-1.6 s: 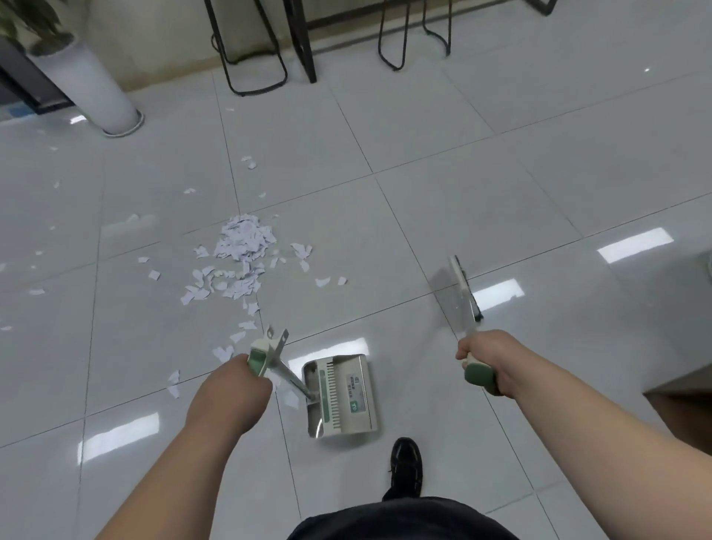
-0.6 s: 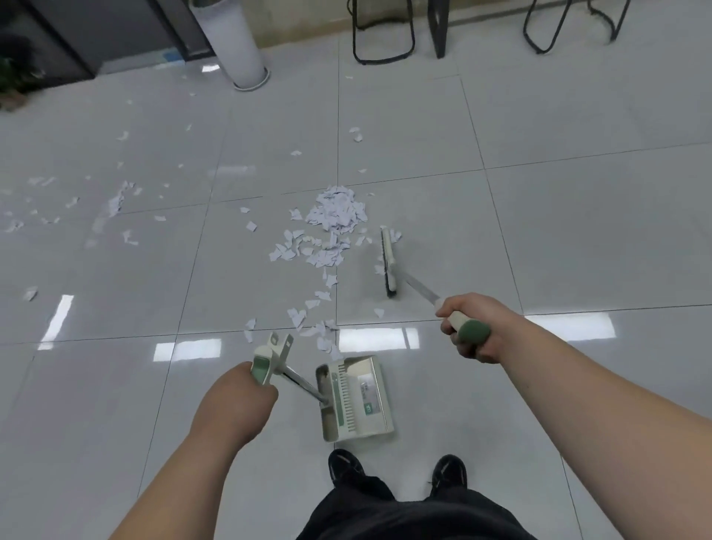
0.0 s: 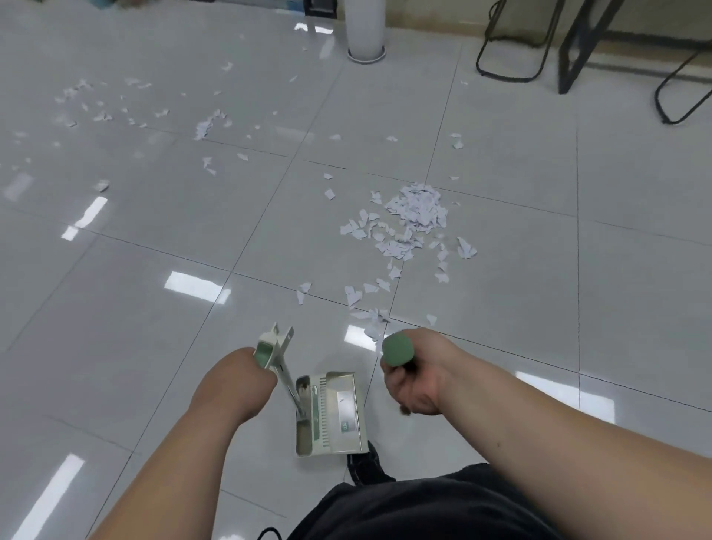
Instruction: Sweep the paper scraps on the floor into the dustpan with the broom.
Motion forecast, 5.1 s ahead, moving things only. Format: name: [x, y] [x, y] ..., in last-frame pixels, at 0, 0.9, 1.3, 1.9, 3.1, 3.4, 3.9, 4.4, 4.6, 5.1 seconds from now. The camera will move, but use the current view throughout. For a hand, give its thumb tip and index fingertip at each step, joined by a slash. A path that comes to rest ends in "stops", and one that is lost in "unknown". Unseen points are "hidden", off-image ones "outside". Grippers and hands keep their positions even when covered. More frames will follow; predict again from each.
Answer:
white broom with green-tipped handle: [397, 350] [325, 278] [295, 285] [420, 221] [514, 180] [519, 160] [457, 171] [376, 132] [367, 120] [328, 131]
long-handled white and green dustpan: [325, 413] [253, 403] [271, 381] [371, 315] [448, 239] [420, 211] [354, 195] [287, 190] [273, 190] [273, 200]
pile of white paper scraps: [409, 218] [355, 215] [367, 199] [450, 148] [498, 117] [406, 207] [406, 207] [386, 187] [373, 158] [362, 122]
left hand: [256, 377]/[261, 379] [178, 397]/[181, 398] [198, 380]/[198, 381] [297, 306]/[297, 308] [389, 213]/[391, 214] [367, 186]/[369, 188] [302, 169]/[304, 171] [246, 175]/[250, 178] [234, 180]/[236, 181] [222, 184]/[226, 187]
right hand: [388, 355]/[392, 349] [331, 301]/[339, 299] [327, 306]/[333, 302] [448, 240]/[445, 240] [562, 198]/[561, 199] [546, 188]/[546, 190] [450, 195]/[455, 192] [379, 134]/[384, 133] [378, 123]/[383, 122] [350, 141]/[353, 145]

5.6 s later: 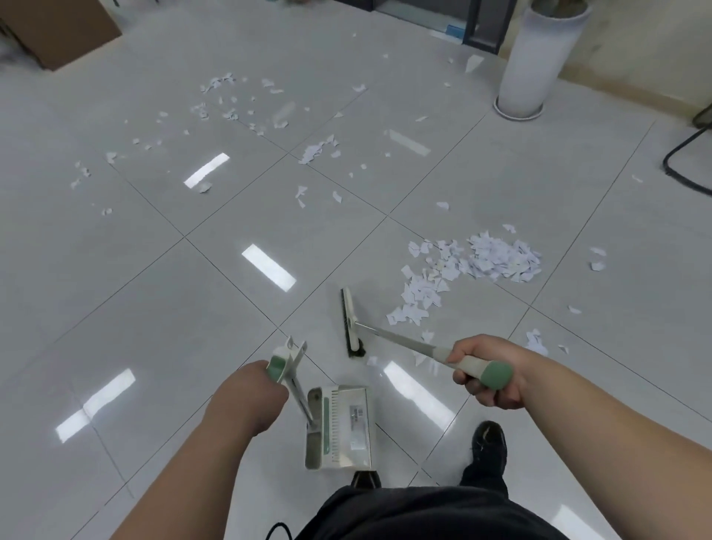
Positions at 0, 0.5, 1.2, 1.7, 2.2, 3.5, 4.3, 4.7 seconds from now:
white broom with green-tipped handle: [403, 341] [535, 277] [587, 302] [652, 258] outside [552, 185] [499, 187] [516, 155]
long-handled white and green dustpan: [333, 428] [432, 392] [501, 401] [529, 335] [516, 273] [400, 224] stops
pile of white paper scraps: [476, 263] [531, 243] [606, 221] [623, 215] [475, 241] [475, 241] [475, 241] [480, 133]
left hand: [267, 392]/[276, 390] [351, 365]/[359, 364] [413, 362]/[418, 360] [450, 294]/[452, 294] [460, 222]/[464, 225] [375, 189]/[374, 192] [361, 202]/[362, 203] [368, 200]/[367, 201]
right hand: [450, 365]/[449, 365] [570, 296]/[566, 297] [653, 302]/[662, 304] [689, 286]/[683, 285] outside [567, 193]/[570, 195] [512, 182]/[517, 187] [538, 158]/[542, 165]

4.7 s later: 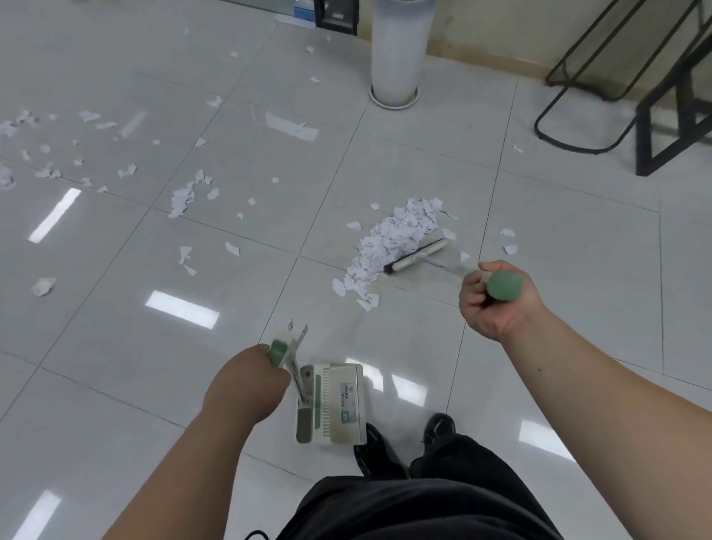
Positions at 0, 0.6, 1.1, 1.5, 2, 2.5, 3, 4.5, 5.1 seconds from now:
white broom with green-tipped handle: [445, 265] [597, 253] [584, 212] [632, 161] [686, 179] [602, 177] [555, 163] [412, 213] [333, 159]
long-handled white and green dustpan: [325, 403] [425, 303] [514, 263] [549, 251] [585, 226] [553, 234] [473, 229] [312, 286] [318, 309]
pile of white paper scraps: [392, 241] [401, 237] [401, 237] [544, 165] [566, 156] [542, 162] [474, 169] [354, 223] [283, 185]
left hand: [272, 372]/[271, 379] [375, 277]/[377, 281] [447, 226]/[449, 228] [483, 207]/[483, 211] [513, 186]/[516, 190] [478, 194]/[478, 198] [398, 214]/[401, 215] [243, 294]/[248, 295] [241, 333]/[246, 334]
right hand: [475, 271]/[480, 275] [595, 269]/[592, 268] [583, 230]/[580, 232] [650, 189]/[632, 192] [682, 209]/[676, 206] [615, 197]/[610, 201] [560, 189]/[555, 188] [411, 212]/[416, 212] [357, 151]/[367, 150]

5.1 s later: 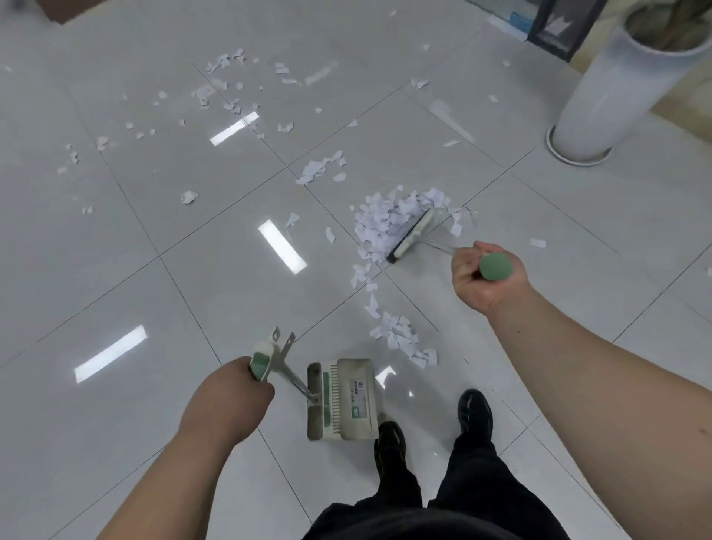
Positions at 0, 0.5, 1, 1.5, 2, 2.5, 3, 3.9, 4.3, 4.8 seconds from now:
white broom with green-tipped handle: [438, 246] [453, 340] [309, 314] [311, 251] [418, 279] [618, 252] [635, 171] [696, 92] outside outside
long-handled white and green dustpan: [336, 400] [299, 408] [256, 413] [235, 404] [298, 329] [427, 276] [523, 209] [599, 135] [709, 125] outside
pile of white paper scraps: [387, 225] [357, 212] [357, 212] [340, 202] [379, 196] stops
left hand: [254, 387]/[258, 389] [218, 394]/[221, 395] [179, 416]/[183, 418] [182, 405]/[182, 409] [259, 317]/[259, 322] [369, 247]/[371, 249] [447, 185]/[446, 187] [545, 102]/[548, 103] [643, 92]/[648, 89] [699, 99]/[707, 95]
right hand: [471, 249]/[480, 257] [428, 357]/[433, 353] [317, 302]/[326, 307] [344, 255]/[342, 257] [452, 292]/[459, 296] [627, 285]/[641, 284] [589, 201]/[593, 197] [689, 123]/[694, 119] outside outside

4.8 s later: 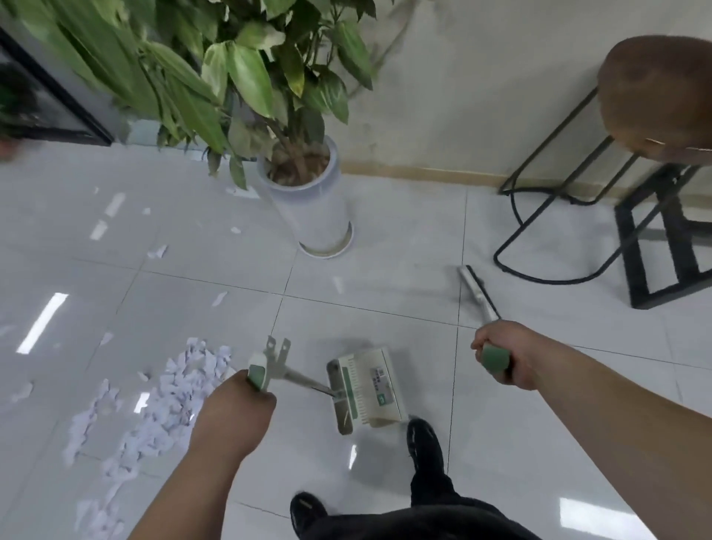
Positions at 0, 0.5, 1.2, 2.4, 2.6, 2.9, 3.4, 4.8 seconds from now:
white broom with green-tipped handle: [485, 313] [261, 378] outside outside outside outside outside outside
long-handled white and green dustpan: [360, 391] [231, 457] outside outside outside outside outside outside
pile of white paper scraps: [172, 403] [172, 403] [78, 466] [29, 453] [16, 448] stops
left hand: [253, 402]/[254, 402] outside/[125, 538] outside outside outside outside outside outside
right hand: [475, 352]/[475, 343] [266, 426]/[261, 421] [21, 498]/[24, 495] outside outside outside outside outside

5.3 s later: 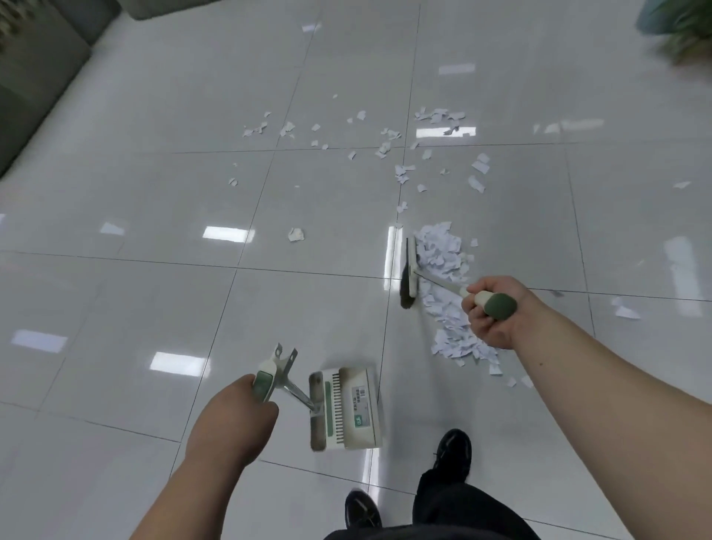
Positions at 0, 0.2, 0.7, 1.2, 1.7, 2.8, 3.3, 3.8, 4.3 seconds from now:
white broom with green-tipped handle: [441, 283] [483, 278] [620, 287] outside [568, 335] [434, 199] [349, 203] [381, 145] [455, 235]
long-handled white and green dustpan: [338, 409] [381, 385] [489, 358] [524, 330] [440, 262] [322, 225] [299, 226] [290, 224] [336, 249]
pile of white paper scraps: [448, 292] [472, 284] [472, 268] [472, 268] [472, 268] [472, 268] [472, 268] [382, 111] [431, 131]
left hand: [256, 408]/[260, 407] [291, 377]/[295, 375] [400, 302]/[403, 304] [465, 243]/[465, 245] [403, 190]/[403, 193] [282, 179]/[288, 182] [253, 189]/[259, 192] [242, 196]/[245, 197] [290, 198]/[293, 202]
right hand: [465, 295]/[462, 294] [507, 303]/[498, 298] [650, 344]/[634, 335] outside [510, 337]/[516, 342] [413, 212]/[418, 209] [361, 192]/[360, 182] [393, 148]/[392, 152] [462, 244]/[467, 244]

